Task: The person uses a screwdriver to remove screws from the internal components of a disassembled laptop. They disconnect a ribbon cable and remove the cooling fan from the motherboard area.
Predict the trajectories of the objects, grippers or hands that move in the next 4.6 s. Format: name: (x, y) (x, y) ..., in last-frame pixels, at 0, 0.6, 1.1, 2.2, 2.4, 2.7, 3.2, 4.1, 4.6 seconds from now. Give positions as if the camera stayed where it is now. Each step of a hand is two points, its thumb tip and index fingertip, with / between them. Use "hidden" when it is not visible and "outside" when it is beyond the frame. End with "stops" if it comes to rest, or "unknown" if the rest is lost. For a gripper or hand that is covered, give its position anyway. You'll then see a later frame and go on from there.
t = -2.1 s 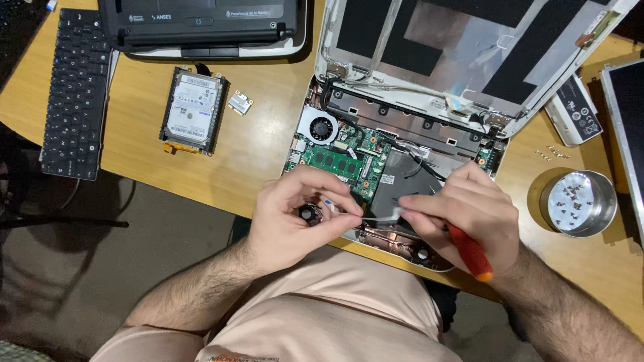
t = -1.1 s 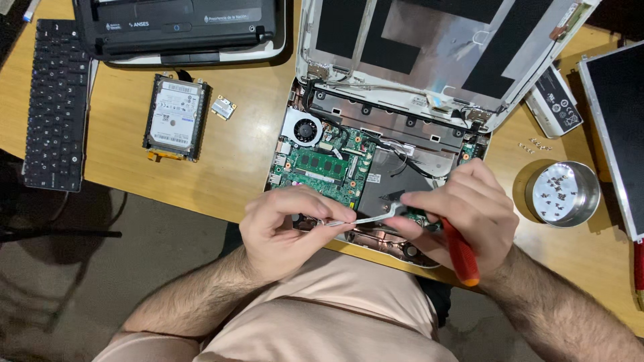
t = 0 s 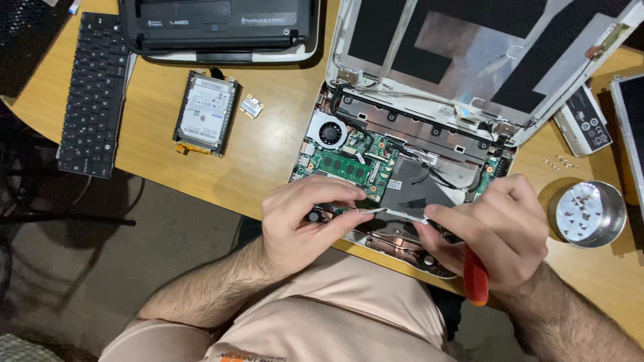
red and orange screwdriver: (474, 261) (466, 267) (474, 255) (447, 271) (447, 273) (448, 272) (465, 241) (445, 164) (448, 164)
white ribbon cable: (387, 211) (389, 201) (399, 206) (390, 239) (391, 241) (390, 236) (392, 227) (400, 220) (406, 208)
left hand: (372, 212)/(356, 197) (367, 208)/(358, 197) (360, 221)/(373, 220) (385, 242)/(392, 238) (388, 241)/(391, 240) (386, 250)/(390, 234) (373, 221)/(377, 224) (372, 218)/(377, 221) (378, 205)/(381, 205)
right hand: (422, 219)/(433, 211) (418, 219)/(429, 213) (404, 238)/(438, 198) (403, 238)/(403, 232) (399, 239)/(400, 232) (400, 235)/(403, 230) (425, 229)/(429, 212) (461, 183)/(473, 158) (411, 226)/(407, 201)

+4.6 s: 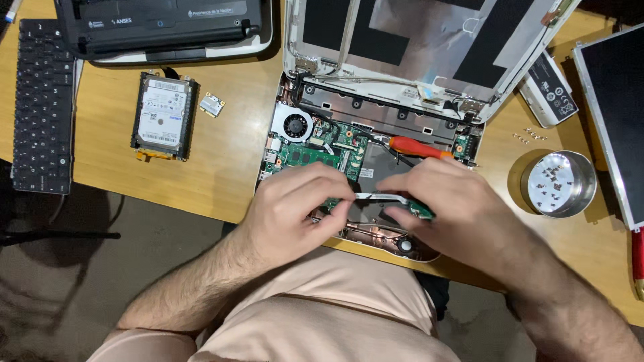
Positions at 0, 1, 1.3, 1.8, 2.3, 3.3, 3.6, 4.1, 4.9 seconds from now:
white ribbon cable: (376, 196) (382, 196) (376, 195) (366, 193) (356, 191) stops
left hand: (347, 196)/(349, 196) (361, 194)/(353, 201) (364, 193)/(364, 195) (347, 199)/(360, 175) (365, 245)/(351, 197) (364, 244)/(349, 193) stops
right hand: (384, 214)/(378, 189) (420, 201)/(398, 200) (374, 206)/(377, 202) (364, 199)/(361, 194) (369, 201)/(362, 191) (357, 195)/(364, 186) stops

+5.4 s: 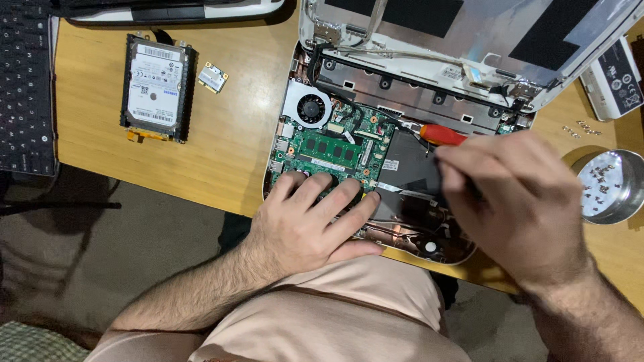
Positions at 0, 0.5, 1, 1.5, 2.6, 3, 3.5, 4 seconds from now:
red and orange screwdriver: (449, 137) (439, 135) (451, 141) (491, 184) (491, 177) stops
white ribbon cable: (401, 190) (401, 190) (401, 190) (424, 195) stops
left hand: (385, 250)/(373, 197) (385, 250)/(372, 193) (385, 250)/(371, 194) (421, 253)/(415, 204) (433, 266)/(419, 201) (431, 265)/(418, 201) (430, 265)/(416, 207) (430, 264)/(423, 207)
right hand: (450, 162)/(446, 151) (441, 149)/(447, 134) (454, 154)/(456, 121) (477, 203)/(465, 173) (455, 200)/(482, 167) (457, 198)/(482, 168) (451, 200)/(478, 171) (458, 197)/(485, 168)

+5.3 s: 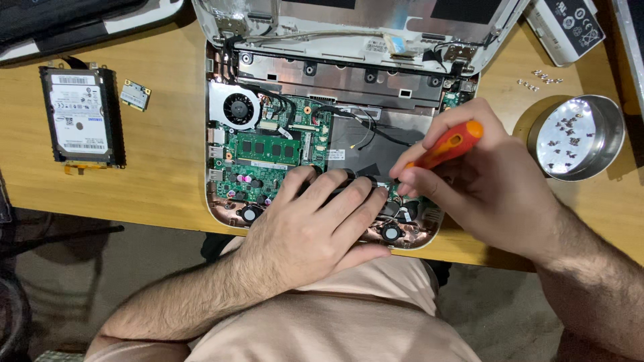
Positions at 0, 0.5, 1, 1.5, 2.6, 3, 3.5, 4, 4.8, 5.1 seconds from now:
red and orange screwdriver: (438, 153) (437, 154) (435, 155) (436, 155) (435, 154) (435, 153) (438, 150) (439, 149) (443, 147) (473, 132)
white ribbon cable: (381, 184) (381, 184) (379, 184) (383, 182) hidden hidden hidden hidden (355, 178) (355, 178)
left hand: (394, 253)/(380, 193) (393, 253)/(380, 196) (391, 251)/(380, 193) (392, 251)/(375, 190) (381, 185)/(375, 182) (382, 181)/(375, 182) (376, 180)/(377, 187) (381, 179)/(377, 187) (367, 210)/(360, 198) (276, 204)/(260, 207)
right hand: (411, 177)/(429, 145) (410, 176)/(429, 145) (403, 178)/(426, 147) (404, 178)/(427, 146) (402, 176)/(428, 144) (406, 175)/(427, 143) (406, 174)/(428, 142) (406, 172)/(430, 141) (409, 171)/(431, 139) (432, 151)/(460, 124)

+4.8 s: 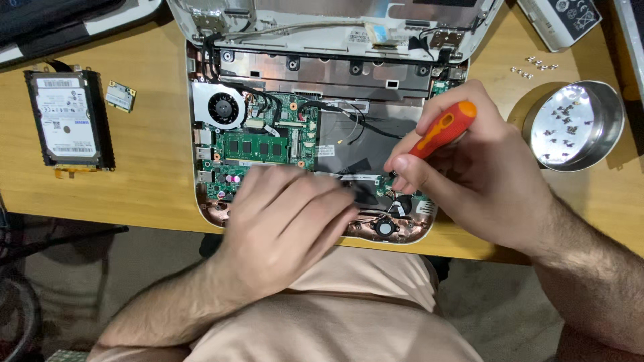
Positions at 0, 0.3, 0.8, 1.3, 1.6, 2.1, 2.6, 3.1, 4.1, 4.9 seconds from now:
red and orange screwdriver: (433, 140) (463, 124) (460, 121) (431, 154) (451, 144) (447, 135) (481, 151) (429, 156) (352, 145) (360, 135)
left hand: (356, 207)/(349, 195) (266, 203)/(250, 206) (270, 205)/(249, 216) (272, 203)/(253, 212) (273, 204)/(254, 212) (270, 205)/(252, 215) (280, 210)/(260, 218) (322, 193)/(306, 182) (339, 241)/(314, 183) (340, 239)/(312, 192)
right hand: (399, 166)/(421, 133) (422, 144)/(449, 115) (436, 129)/(444, 114) (398, 162)/(414, 148) (426, 150)/(433, 137) (439, 153)/(434, 91) (440, 155)/(458, 191) (446, 157)/(412, 157) (337, 165)/(351, 133) (342, 152)/(360, 121)

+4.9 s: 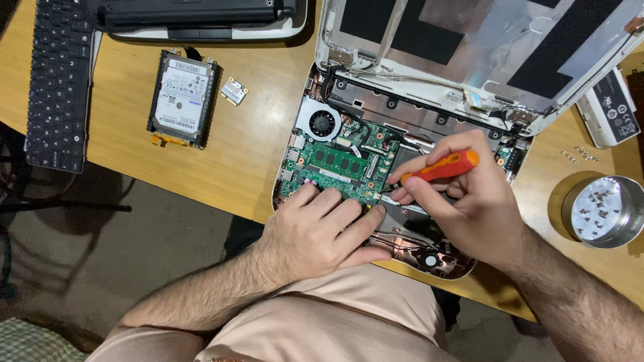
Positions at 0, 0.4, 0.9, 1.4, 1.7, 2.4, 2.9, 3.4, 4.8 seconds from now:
red and orange screwdriver: (431, 173) (425, 170) (431, 166) (430, 165) (429, 165) (433, 166) (433, 163) (457, 163) (503, 148)
left hand: (394, 257)/(378, 210) (396, 257)/(378, 202) (395, 256)/(381, 201) (396, 254)/(379, 199) (394, 255)/(381, 199) (392, 269)/(394, 215) (380, 195)/(375, 199) (393, 197)/(386, 202) (433, 201)/(418, 220)
right hand: (410, 183)/(435, 162) (403, 182)/(423, 162) (406, 181)/(424, 159) (406, 179)/(423, 157) (406, 178)/(423, 157) (410, 178)/(427, 158) (410, 176)/(432, 147) (429, 169)/(458, 145) (480, 149)/(508, 125)

